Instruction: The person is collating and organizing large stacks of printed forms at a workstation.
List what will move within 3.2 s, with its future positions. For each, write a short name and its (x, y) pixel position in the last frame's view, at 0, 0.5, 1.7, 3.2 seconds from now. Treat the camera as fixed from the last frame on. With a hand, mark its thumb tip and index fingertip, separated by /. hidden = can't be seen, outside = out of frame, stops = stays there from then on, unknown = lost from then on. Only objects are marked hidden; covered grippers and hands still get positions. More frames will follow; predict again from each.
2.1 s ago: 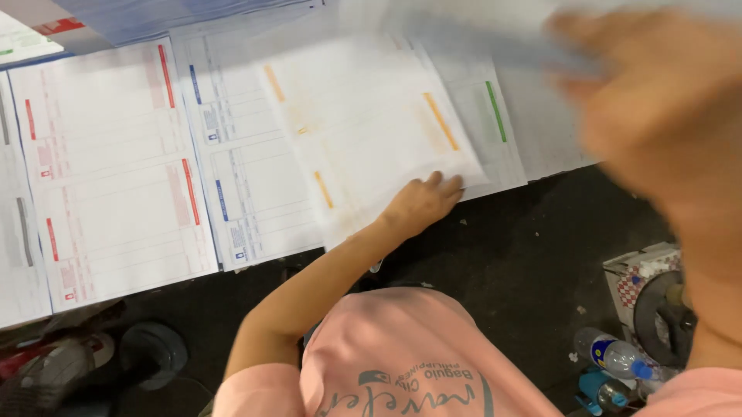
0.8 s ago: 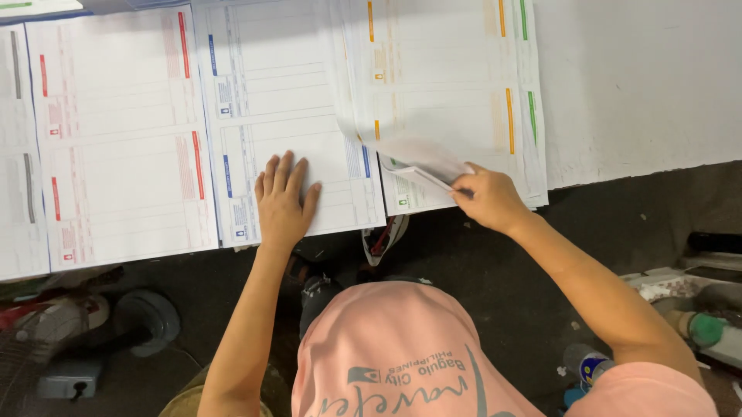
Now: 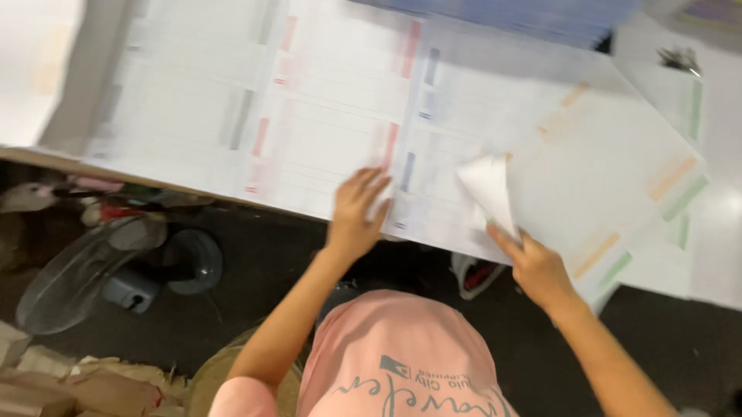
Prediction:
thick stack of collated forms: (586, 180) (533, 166) (524, 176) (533, 195)
form set with orange-printed top sheet: (32, 70) outside (86, 70) (270, 113)
left hand: (379, 200)/(380, 177) outside (166, 185)/(169, 179) (329, 208)/(327, 206)
right hand: (528, 251)/(503, 222) (496, 235)/(486, 217) (473, 240)/(462, 219) (476, 249)/(466, 222)

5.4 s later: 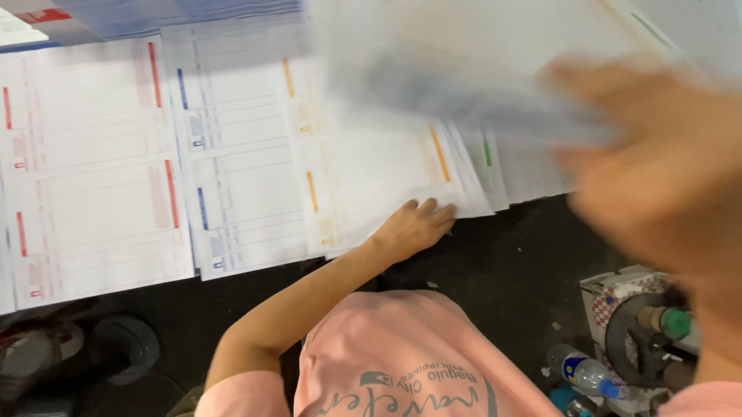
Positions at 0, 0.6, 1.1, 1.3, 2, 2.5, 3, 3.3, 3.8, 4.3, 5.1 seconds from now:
thick stack of collated forms: hidden (420, 92) (417, 98) (414, 93) (536, 93) (598, 92) (599, 84) (593, 86) outside outside (614, 97)
left hand: (426, 230)/(444, 220) (433, 218)/(439, 199) (415, 204)/(409, 204) (406, 190)/(393, 178) (398, 95)/(357, 68) (516, 72)/(496, 65) (544, 84)/(546, 45) (537, 82)/(540, 47) (582, 35)/(568, 37) (600, 41)/(564, 28) (542, 99)/(531, 58)

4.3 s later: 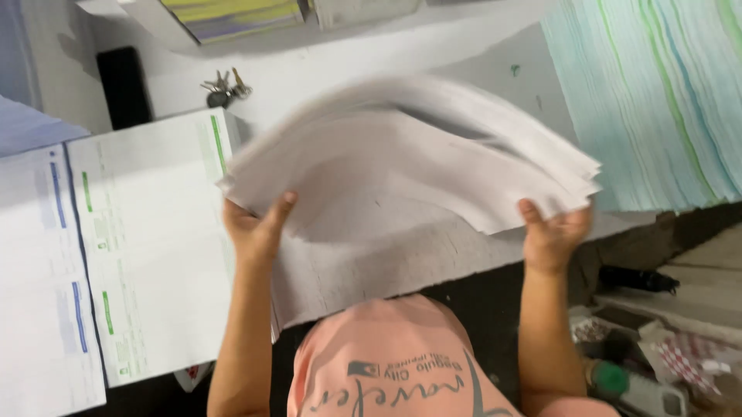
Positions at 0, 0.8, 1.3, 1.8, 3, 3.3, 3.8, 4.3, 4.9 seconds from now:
thick stack of collated forms: (408, 145) (400, 206) (386, 206) (423, 174) (432, 140) (391, 218) (396, 220) (410, 173) (404, 164)
left hand: (291, 197)/(267, 182) (323, 217)/(302, 181) (283, 205)/(283, 211) (271, 221)/(219, 187) (266, 156)/(256, 139) (281, 185)/(282, 188) (296, 206)/(288, 196) (268, 217)/(262, 195) (263, 179)/(259, 164)
right hand: (527, 202)/(556, 176) (464, 184)/(486, 154) (485, 167)/(483, 170) (545, 202)/(577, 170) (554, 163)/(571, 139) (514, 198)/(492, 197) (499, 198)/(493, 192) (560, 228)/(560, 207) (511, 204)/(531, 183)

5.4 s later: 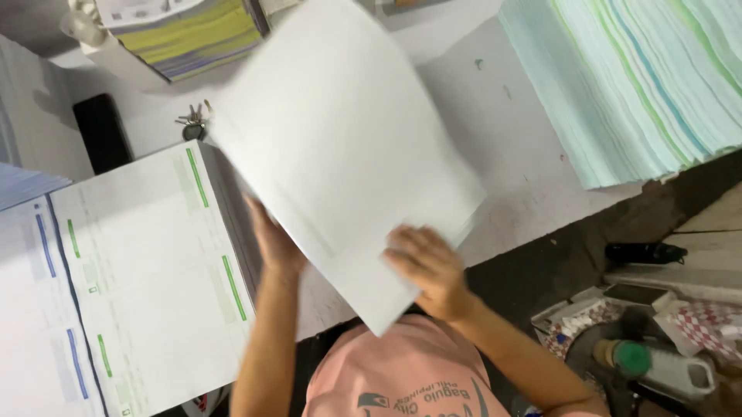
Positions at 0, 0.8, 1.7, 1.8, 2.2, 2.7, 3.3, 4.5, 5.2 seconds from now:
thick stack of collated forms: (345, 162) (342, 201) (345, 197) (334, 173) (351, 129) (355, 141) (342, 155) (373, 173) (377, 186)
left hand: (250, 195)/(283, 177) (311, 263)/(282, 251) (274, 153)/(266, 140) (257, 150)/(256, 143) (234, 190)/(237, 181) (226, 206)/(228, 183) (272, 168)/(160, 109) (238, 212)/(225, 198) (162, 134)/(121, 104)
right hand: (408, 263)/(390, 245) (391, 159)/(389, 163) (372, 133)/(376, 141) (384, 118)/(383, 129) (431, 156)/(418, 138) (446, 168)/(446, 133) (411, 166)/(411, 154) (481, 178)/(490, 160) (436, 225)/(445, 222)

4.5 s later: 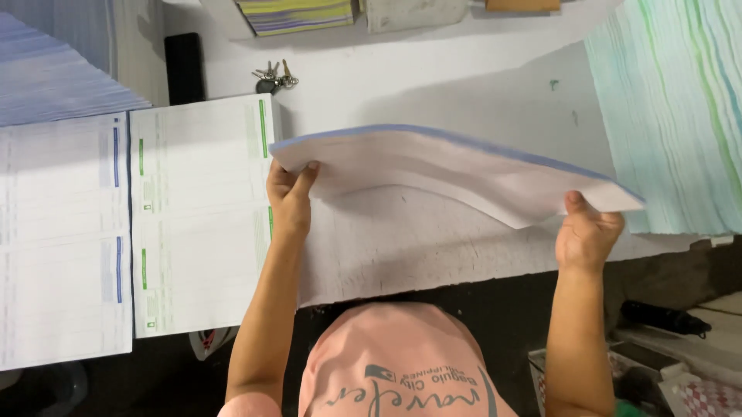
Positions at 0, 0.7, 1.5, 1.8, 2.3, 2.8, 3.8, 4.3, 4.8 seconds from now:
thick stack of collated forms: (446, 168) (428, 183) (397, 163) (420, 156) (288, 160) (336, 199) stops
left hand: (314, 172)/(305, 156) (284, 77)/(259, 38) outside outside outside outside outside outside outside
right hand: (569, 199)/(584, 183) (490, 235)/(498, 236) (429, 230)/(434, 230) (447, 213)/(456, 218) (275, 190)/(277, 180) (191, 211)/(194, 207) (181, 219)/(183, 215) (181, 219)/(183, 216) (213, 203)/(221, 200)

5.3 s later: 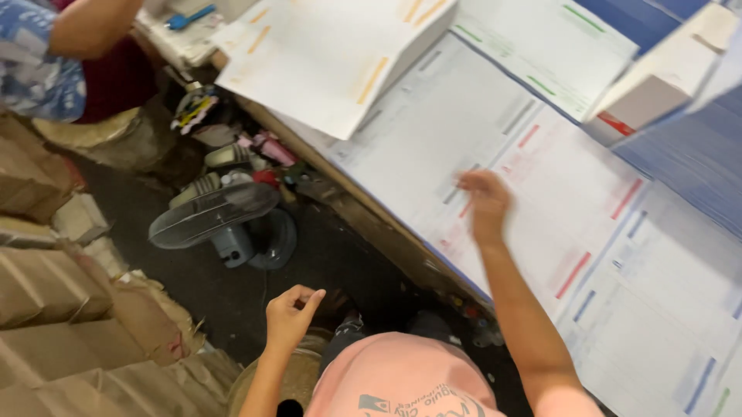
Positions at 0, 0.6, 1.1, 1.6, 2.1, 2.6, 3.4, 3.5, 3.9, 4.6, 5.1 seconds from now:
orange-printed form sheet: (330, 58) (334, 45) (362, 118) (440, 155) (445, 148) (442, 151) (489, 208) (505, 230) (524, 223) (528, 215) (537, 207)
orange-printed form sheet: hidden hidden (228, 55) (302, 39) (299, 41) (302, 42) (397, 148) (408, 157) (436, 162) (434, 145) (440, 151)
left hand: (320, 293)/(317, 296) (249, 283)/(249, 279) (249, 124)/(252, 110) (268, 96)/(265, 90) (267, 86)/(266, 82) (252, 46)/(251, 31) (371, 235)/(379, 236) (375, 240)/(380, 240) (391, 243)/(396, 237) (391, 220)/(389, 214) (394, 215)/(386, 215)
right hand: (466, 182)/(464, 182) (282, 90)/(286, 90) (324, 213)/(321, 209) (375, 233)/(371, 222) (371, 215)/(373, 210) (385, 209)/(394, 214) (431, 294)/(434, 294) (449, 312)/(452, 315) (473, 320)/(478, 314) (475, 310)/(479, 308) (496, 305)/(504, 308)

